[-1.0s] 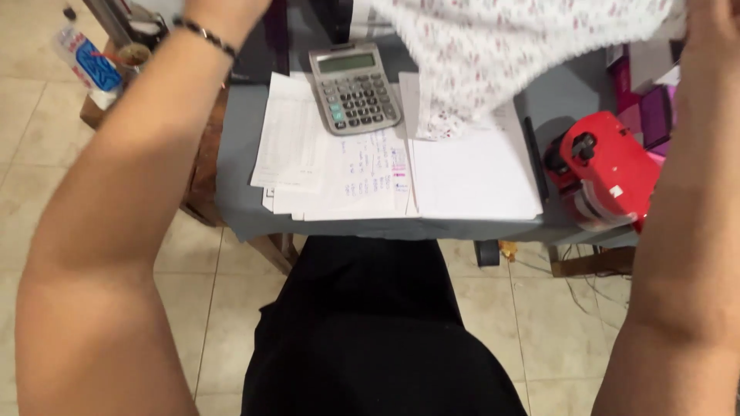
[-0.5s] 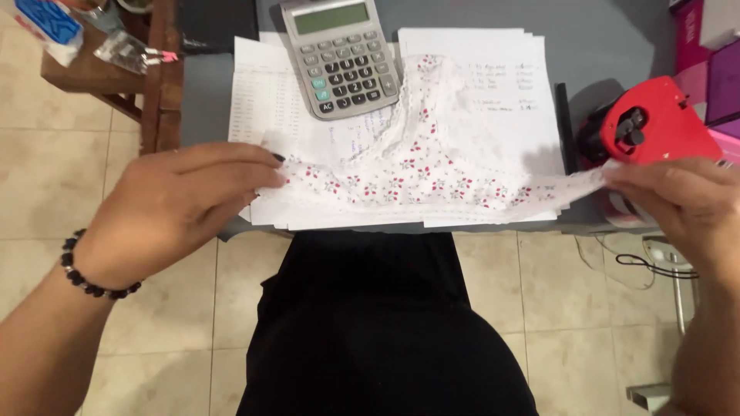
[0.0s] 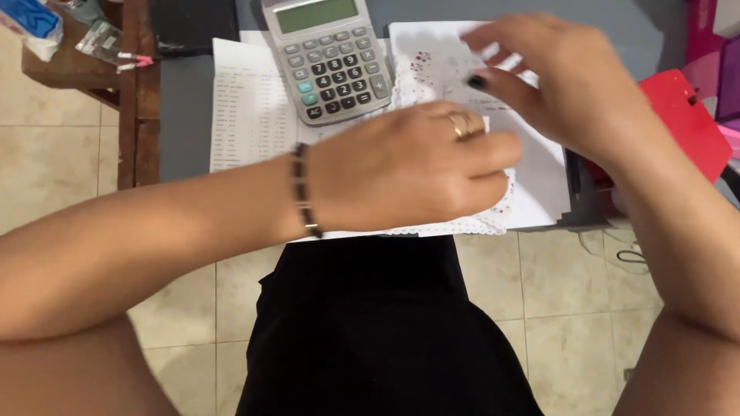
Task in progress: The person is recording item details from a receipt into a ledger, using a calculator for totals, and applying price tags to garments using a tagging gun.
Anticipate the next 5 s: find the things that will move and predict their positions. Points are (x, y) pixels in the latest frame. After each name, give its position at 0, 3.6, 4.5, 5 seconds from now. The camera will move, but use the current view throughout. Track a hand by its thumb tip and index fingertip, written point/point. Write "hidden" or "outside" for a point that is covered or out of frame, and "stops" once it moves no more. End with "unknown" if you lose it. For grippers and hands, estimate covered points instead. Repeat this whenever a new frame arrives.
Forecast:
white floral underwear: (445, 98) outside (493, 27) (494, 16)
left hand: (460, 139)/(452, 181) (518, 2)/outside outside outside
right hand: (485, 76)/(471, 47) outside outside unknown

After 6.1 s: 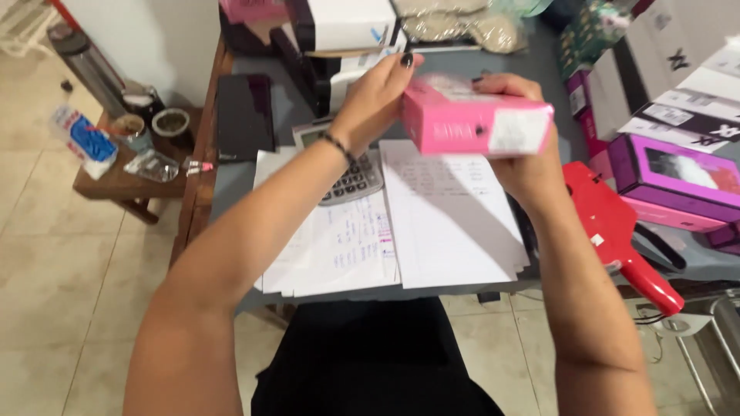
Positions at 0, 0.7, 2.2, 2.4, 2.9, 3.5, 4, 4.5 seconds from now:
pink window box: (476, 116) (465, 106) (451, 113) (451, 113) (451, 113) hidden hidden hidden
black pencil: (521, 229) (521, 229) (561, 242) (534, 221) (452, 163) (426, 168) (426, 181) (422, 180)
left hand: (409, 67)/(417, 64) (438, 146)/(466, 99) (407, 293)/(425, 248) (413, 304)/(438, 251) (425, 264)/(433, 250) (420, 253)/(429, 249) (420, 257)/(421, 249) (412, 246)/(421, 234)
right hand: (471, 129)/(484, 92) (506, 154)/(515, 128) (550, 254)/(553, 236) (526, 242)/(534, 233) (437, 193)/(433, 190) (441, 204)/(441, 203) (447, 225)/(449, 220) (439, 225)/(444, 221)

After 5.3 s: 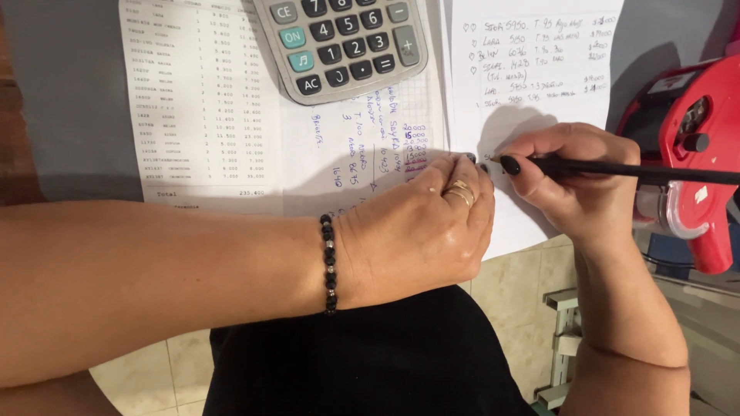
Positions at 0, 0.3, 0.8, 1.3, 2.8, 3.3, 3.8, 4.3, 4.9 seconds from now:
black pencil: (613, 170) (612, 175) (617, 169) (619, 170) (643, 167) (639, 171) (627, 175) (631, 171) (659, 174)
left hand: (460, 199)/(479, 179) (462, 201)/(479, 179) (462, 200)/(477, 177) (469, 206)/(472, 193) (470, 222)/(502, 204) (466, 220)/(513, 203) (463, 219)/(503, 199) (460, 221)/(503, 198) (459, 216)/(495, 202)
right hand: (506, 160)/(513, 151) (507, 160)/(516, 153) (515, 161)/(522, 155) (512, 162)/(521, 158) (526, 157)/(521, 146) (520, 161)/(518, 159) (511, 162)/(514, 159) (513, 160)/(519, 156) (548, 160)/(536, 145)

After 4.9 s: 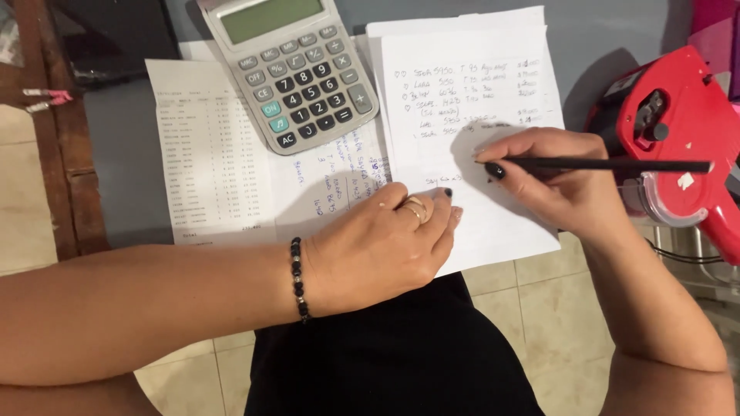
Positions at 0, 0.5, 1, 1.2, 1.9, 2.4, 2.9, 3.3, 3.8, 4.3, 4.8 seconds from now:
black pencil: (595, 164) (595, 175) (580, 171) (577, 172) (592, 164) (596, 161) (614, 159) (607, 163) (598, 165) stops
left hand: (427, 227)/(457, 211) (431, 229)/(480, 214) (433, 230)/(477, 212) (432, 229)/(477, 212) (431, 230)/(477, 211) (430, 229)/(476, 212) (453, 284)/(475, 209) (432, 293)/(465, 212) (436, 280)/(467, 213) stops
right hand: (497, 168)/(485, 157) (493, 173)/(487, 161) (481, 176)/(482, 171) (481, 178)/(483, 172) (483, 169)/(487, 166) (488, 171)/(494, 167) (513, 160)/(510, 153) (502, 166)/(502, 164) (495, 168)/(499, 167) (497, 167)/(502, 162) (500, 163)/(506, 161)

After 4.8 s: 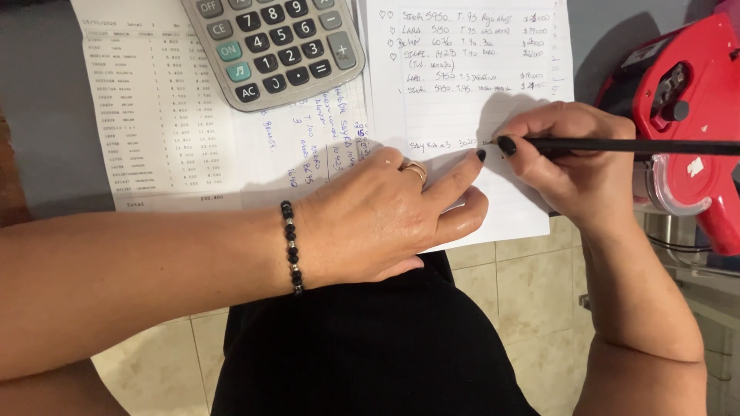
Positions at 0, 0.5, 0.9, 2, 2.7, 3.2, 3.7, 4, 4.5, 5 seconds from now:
black pencil: (613, 146) (620, 145) (624, 144) (631, 144) (664, 141) (674, 204) (661, 181) (633, 181) (680, 189) (588, 134)
left hand: (422, 261)/(468, 191) (422, 259)/(466, 190) (421, 261)/(466, 192) (419, 260)/(464, 191) (424, 268)/(466, 193) (428, 208)/(476, 196) (429, 273)/(462, 177) (426, 271)/(470, 179) (433, 283)/(435, 189) (422, 217)/(447, 184)
right hand: (505, 137)/(511, 134) (509, 133)/(514, 134) (514, 135)/(519, 133) (514, 133)/(519, 136) (557, 125)/(557, 128) (601, 150)/(605, 132) (583, 136)/(582, 127) (564, 140)/(564, 124) (599, 142)/(602, 108) (492, 126)/(497, 132)

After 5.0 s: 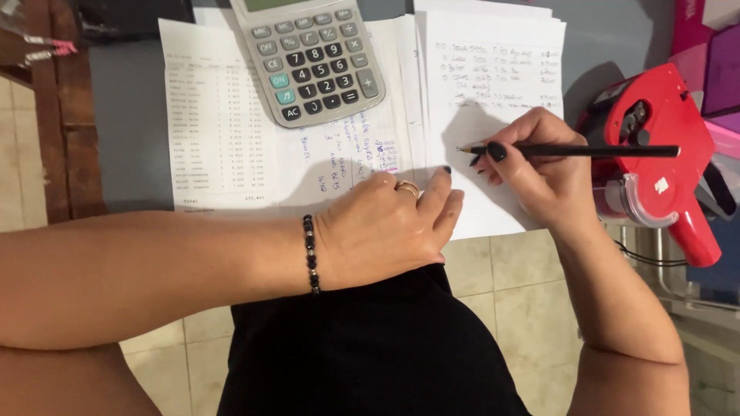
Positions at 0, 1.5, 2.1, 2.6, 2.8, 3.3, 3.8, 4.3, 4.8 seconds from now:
black pencil: (570, 150) (646, 138) (685, 208) (642, 161) (626, 155) (582, 159) stops
left hand: (433, 222)/(454, 194) (403, 200)/(458, 192) (447, 261)/(449, 186) (447, 238)/(478, 190) (440, 224)/(475, 189) (448, 218)/(468, 182) (443, 215)/(466, 180) stops
right hand: (492, 144)/(496, 150) (596, 119)/(602, 125) (631, 175)/(623, 161) (548, 141)/(548, 140) (529, 147)/(527, 142) (487, 155)/(491, 150) stops

